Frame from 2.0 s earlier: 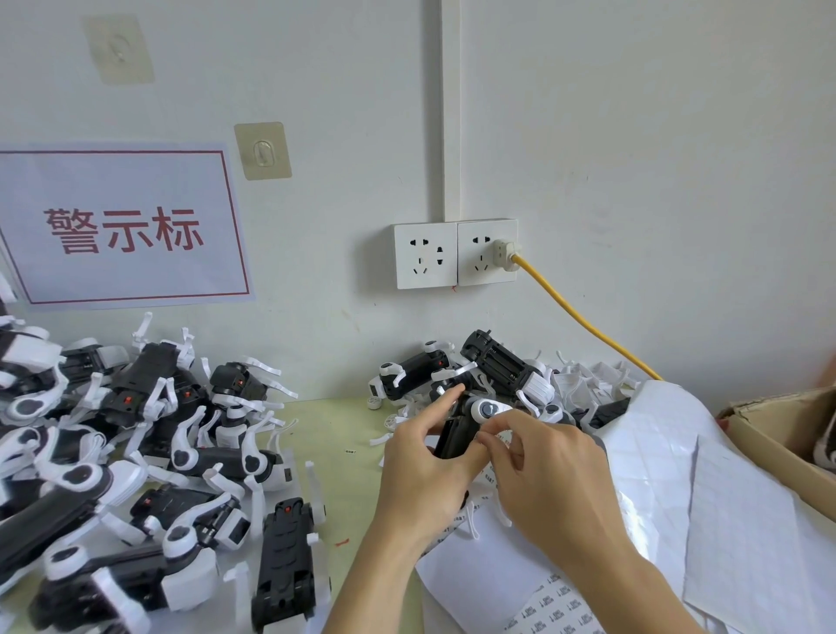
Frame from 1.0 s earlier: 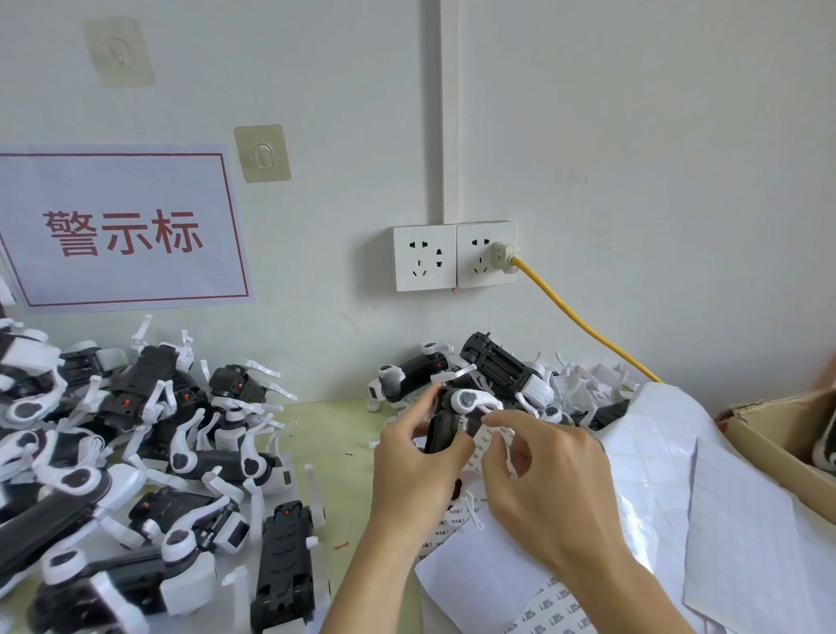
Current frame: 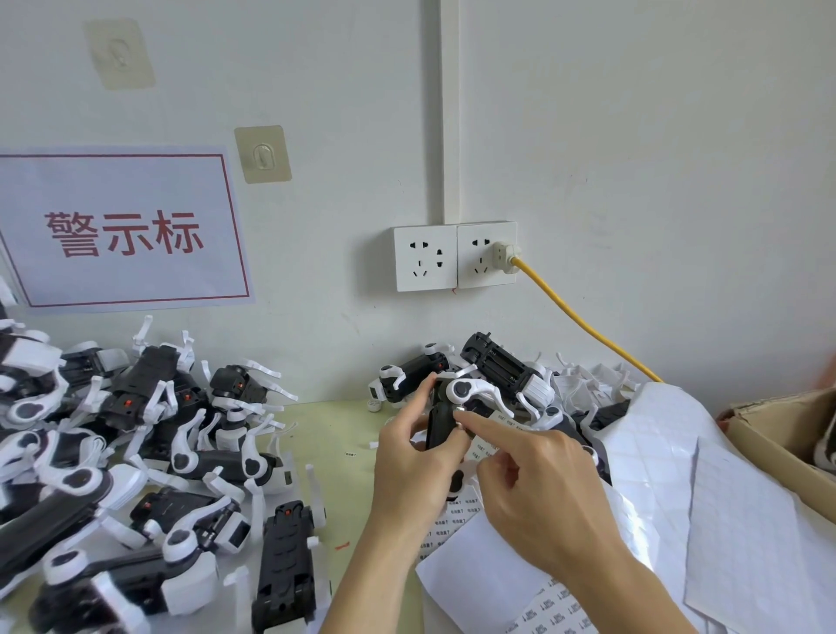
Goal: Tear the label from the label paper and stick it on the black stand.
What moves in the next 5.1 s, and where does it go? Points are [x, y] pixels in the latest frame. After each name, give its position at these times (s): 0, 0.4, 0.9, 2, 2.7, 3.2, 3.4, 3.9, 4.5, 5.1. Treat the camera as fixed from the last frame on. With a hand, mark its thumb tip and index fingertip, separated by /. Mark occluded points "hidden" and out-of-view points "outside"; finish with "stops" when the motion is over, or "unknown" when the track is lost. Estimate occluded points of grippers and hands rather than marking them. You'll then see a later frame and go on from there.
black stand with white legs: [443, 426] [437, 429] [433, 425] [485, 383] [432, 387] [466, 406] [471, 405] [481, 419] outside hidden
small white label: [458, 417] [448, 412] [437, 406] hidden [446, 376] [482, 406] [485, 410] [492, 420] hidden hidden
left hand: [466, 427]/[446, 363] [456, 402]/[433, 370] [440, 412]/[426, 373] [495, 416]/[474, 381] [385, 394]/[402, 405] [409, 388]/[419, 409] [421, 388]/[438, 401] [443, 399]/[446, 419] [474, 415]/[481, 414] [350, 482]/[391, 472]
right hand: [500, 462]/[450, 417] [502, 457]/[458, 411] [505, 448]/[464, 414] [506, 416]/[495, 411] [543, 401]/[529, 408] [514, 412]/[511, 371] [513, 421]/[518, 377] [507, 423]/[507, 397] [809, 416]/[783, 409] [582, 408]/[551, 398]

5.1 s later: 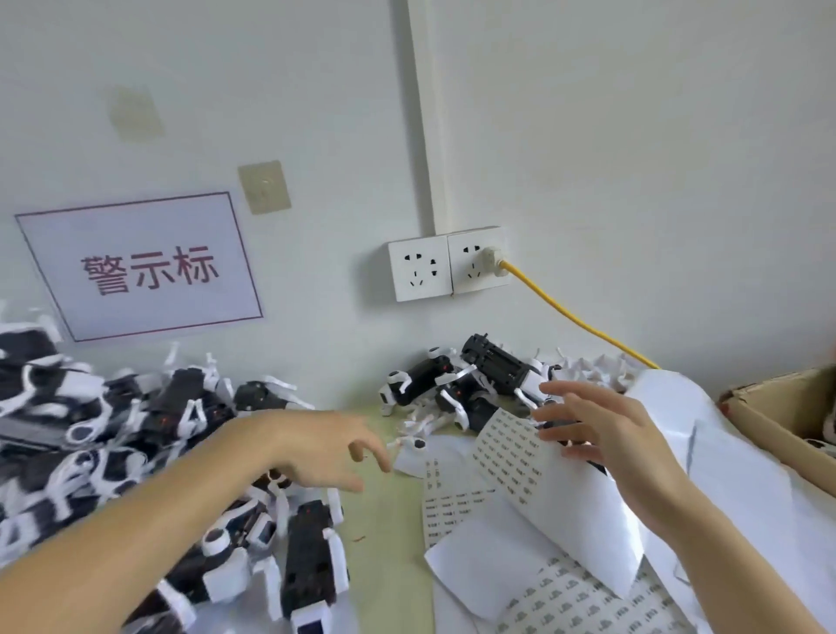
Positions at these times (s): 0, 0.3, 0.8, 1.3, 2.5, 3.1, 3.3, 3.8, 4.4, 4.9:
black stand with white legs: [310, 560] [310, 563] [380, 425] [368, 463] [355, 456] [351, 454] [347, 457] [362, 457] [343, 451] [343, 451]
partly used sheet of labels: [559, 497] [559, 497] [559, 497] [559, 497] [502, 458] [467, 446] [466, 464] [461, 458] [466, 455] [462, 440]
left hand: [359, 480]/[396, 469] [273, 510]/[350, 519] [395, 439]/[382, 439] [402, 448]/[407, 455] [404, 445]/[413, 452] [403, 444]/[414, 452] [394, 439]/[404, 459] [402, 437]/[410, 477] [410, 412]/[419, 458] [423, 415]/[423, 420]
right hand: [567, 399]/[538, 392] [558, 402]/[529, 398] [557, 405]/[529, 405] [549, 415]/[525, 411] [495, 419]/[495, 426] [468, 401]/[462, 404] [473, 415]/[466, 420] [477, 406]/[473, 410] [487, 399]/[480, 407] [462, 441]/[449, 437]

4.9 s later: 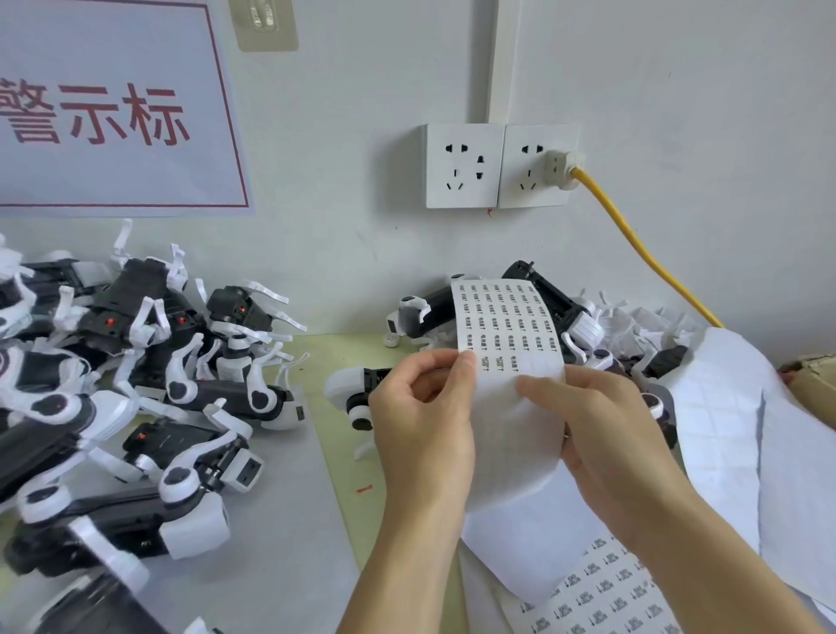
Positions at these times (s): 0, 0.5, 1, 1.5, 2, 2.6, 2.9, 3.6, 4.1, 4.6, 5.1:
black stand with white legs: [372, 388] [372, 388] [372, 388] [372, 388] [372, 388] [372, 388] [372, 388] [372, 388] [421, 381] [411, 356] [459, 366]
partly used sheet of labels: [512, 386] [543, 374] [549, 381] [552, 383] [553, 382] [572, 396] [597, 420] [684, 447] stops
small white label: hidden hidden hidden hidden hidden [506, 374] [483, 362] [466, 356] [506, 376] [493, 382] [493, 376]
left hand: [466, 349]/[469, 356] [513, 369]/[519, 367] [512, 379]/[526, 383] [512, 384]/[525, 391] [518, 378]/[529, 383] [497, 372]/[511, 383] [474, 360]/[485, 369] [456, 370]/[477, 373] [394, 394]/[406, 320] [433, 365]/[400, 358] [482, 369]/[449, 348]
right hand: [514, 388]/[497, 380] [522, 373]/[519, 385] [527, 385]/[517, 401] [525, 388]/[510, 400] [534, 388]/[524, 401] [580, 393]/[554, 341] [618, 365]/[601, 316] [508, 427]/[451, 375] [513, 390]/[508, 385] [500, 384]/[500, 394] [505, 375]/[501, 395]

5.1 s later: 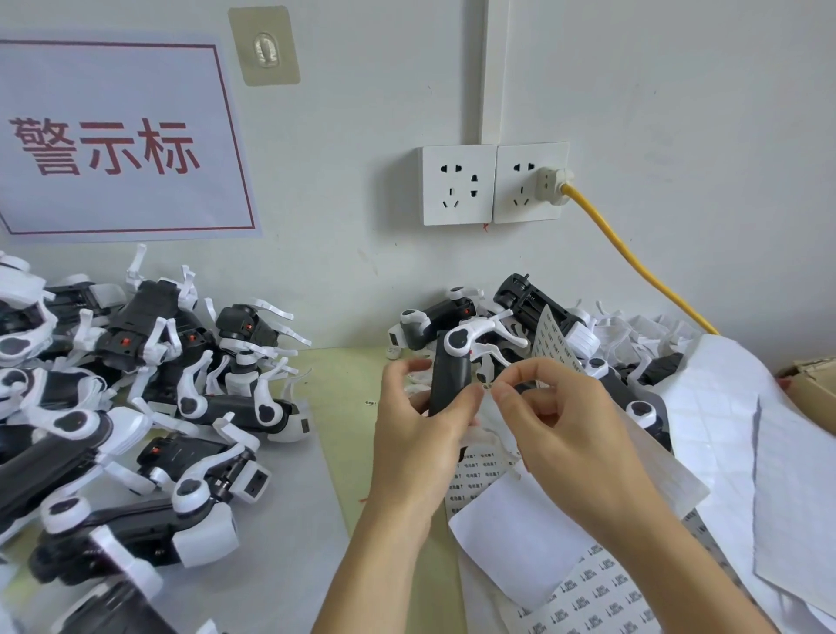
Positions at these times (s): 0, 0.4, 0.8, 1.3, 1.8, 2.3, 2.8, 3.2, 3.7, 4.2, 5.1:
black stand with white legs: [449, 379] [470, 394] [471, 395] [469, 395] [472, 396] [469, 395] [468, 393] [471, 393] [471, 395] [471, 395] [449, 384]
small white label: [487, 387] [493, 390] [494, 398] [495, 395] [496, 398] [494, 395] hidden hidden hidden hidden [474, 369]
left hand: [477, 380]/[446, 360] [509, 397]/[480, 339] [508, 402]/[480, 343] [501, 401]/[482, 344] [503, 405]/[491, 343] [498, 400]/[484, 344] [501, 394]/[481, 343] [496, 403]/[480, 345] [495, 404]/[480, 343] [498, 405]/[483, 345] [486, 388]/[476, 328]
right hand: [498, 386]/[495, 405] [504, 387]/[503, 407] [503, 396]/[503, 413] [506, 393]/[504, 407] [510, 396]/[505, 413] [505, 393]/[498, 407] [501, 397]/[496, 404] [502, 394]/[498, 399] [504, 392]/[499, 395] [503, 391]/[496, 391] [493, 402]/[461, 382]

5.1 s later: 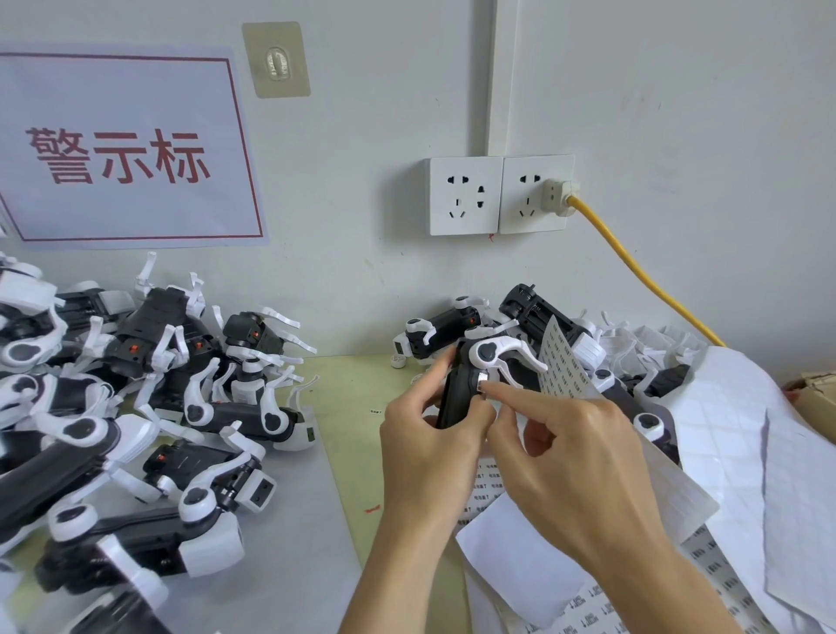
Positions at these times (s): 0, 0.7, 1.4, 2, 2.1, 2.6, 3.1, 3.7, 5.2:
black stand with white legs: [458, 396] [459, 397] [448, 393] [449, 392] [451, 392] [452, 396] [486, 390] [523, 375] [547, 396]
small white label: [482, 380] [486, 384] [470, 375] [472, 374] [473, 373] [487, 376] [502, 380] [554, 369] [572, 386]
left hand: [493, 399]/[484, 338] [496, 397]/[479, 334] [477, 392]/[457, 333] [476, 391]/[461, 330] [473, 391]/[464, 330] [462, 361]/[456, 347] [500, 391]/[497, 335] [522, 382]/[490, 334] [448, 356]/[461, 387]
right hand: [502, 413]/[468, 393] [508, 409]/[475, 390] [494, 413]/[461, 389] [499, 416]/[462, 390] [501, 410]/[466, 382] [496, 405]/[479, 425] [569, 354]/[573, 308] [576, 331]/[580, 295] [621, 355]/[588, 368]

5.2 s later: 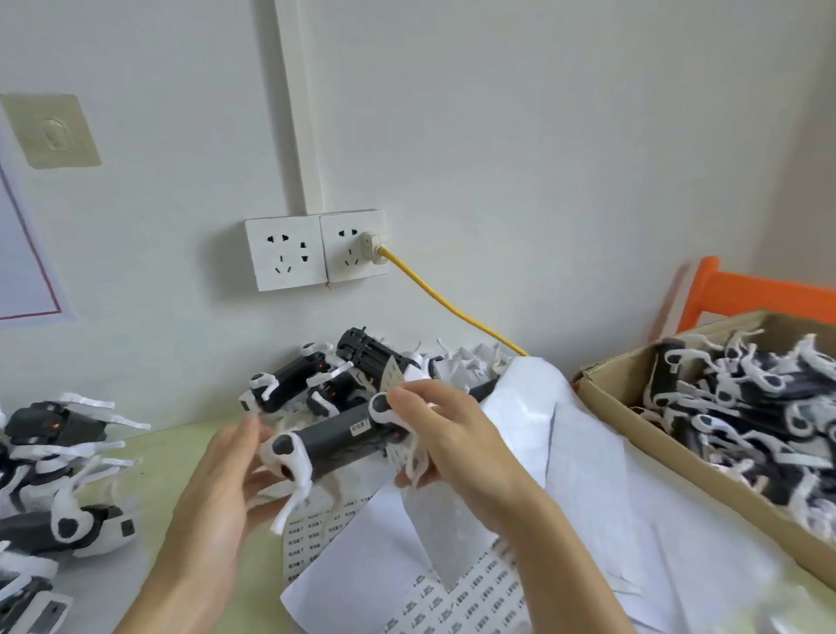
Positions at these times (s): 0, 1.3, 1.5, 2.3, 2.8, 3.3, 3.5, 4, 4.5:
black stand with white legs: [46, 531] [46, 531] [111, 469] [217, 477] [205, 486] [165, 494] stops
partly used sheet of labels: [441, 510] [441, 510] [441, 510] [409, 492] [409, 492] [387, 432] [367, 426] [357, 437] [361, 438]
left hand: [256, 417]/[280, 442] [80, 492]/[61, 479] [140, 401]/[91, 420] [173, 529]/[194, 521] [148, 549]/[126, 524] [212, 449]/[207, 423] [331, 426]/[317, 426] [322, 429]/[328, 423] [300, 415]/[326, 442]
right hand: [391, 393]/[378, 406] [426, 400]/[392, 405] [421, 402]/[388, 409] [411, 420]/[397, 404] [393, 467]/[385, 404] [383, 425]/[377, 386] [366, 412]/[375, 376] [335, 453]/[319, 438] [325, 444]/[322, 426]

